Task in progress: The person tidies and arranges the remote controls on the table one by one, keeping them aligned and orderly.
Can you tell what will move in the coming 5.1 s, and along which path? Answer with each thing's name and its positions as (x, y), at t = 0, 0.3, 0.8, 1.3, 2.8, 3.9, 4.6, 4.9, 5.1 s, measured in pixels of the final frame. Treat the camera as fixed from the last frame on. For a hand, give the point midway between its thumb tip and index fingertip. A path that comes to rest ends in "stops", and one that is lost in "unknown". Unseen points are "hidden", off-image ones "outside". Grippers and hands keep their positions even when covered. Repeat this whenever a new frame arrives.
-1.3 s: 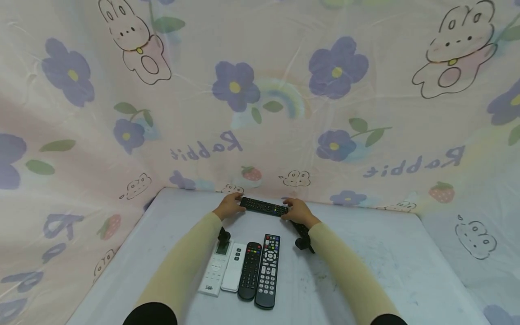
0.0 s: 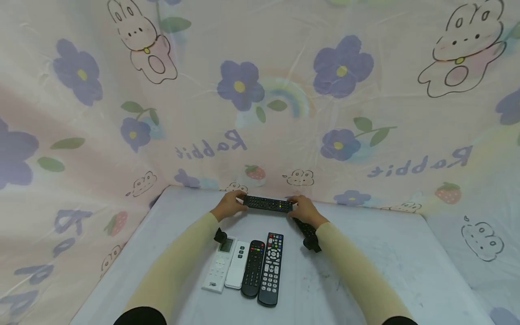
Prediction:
long black remote with colored buttons: (268, 204) (271, 205) (276, 210) (279, 216) (290, 248) (289, 262) (288, 267) stops
left hand: (249, 202) (250, 207) (256, 215) (261, 224) (286, 267) (289, 281) stops
right hand: (290, 209) (293, 207) (301, 209) (306, 211) (301, 226) (296, 239) (294, 242) stops

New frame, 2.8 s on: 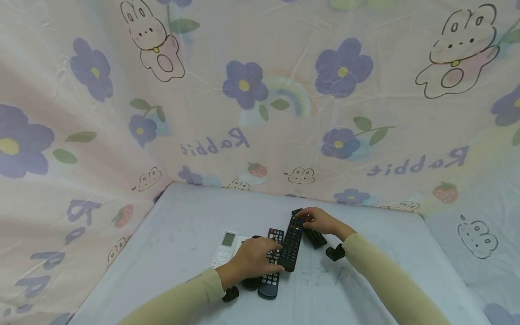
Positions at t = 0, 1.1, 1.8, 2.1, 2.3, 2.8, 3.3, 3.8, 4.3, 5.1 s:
long black remote with colored buttons: (291, 243) (289, 257) (288, 262) stops
left hand: (286, 261) (289, 275) (288, 279) (288, 277) (288, 277) (288, 277) (289, 273) (283, 231) (290, 215) (296, 215)
right hand: (302, 222) (297, 235) (294, 238) (294, 238) (293, 238) (293, 239) (292, 239) (303, 231) (318, 230) (326, 240)

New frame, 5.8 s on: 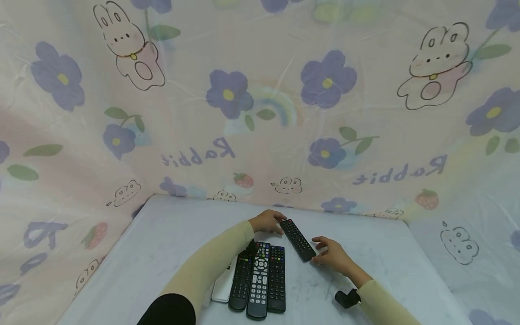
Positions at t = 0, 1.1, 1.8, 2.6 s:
short black remote with red button: (297, 239) (293, 229) (295, 233) (299, 262)
left hand: (288, 228) (290, 228) (292, 231) (291, 245)
right hand: (315, 253) (312, 254) (310, 262) (306, 287)

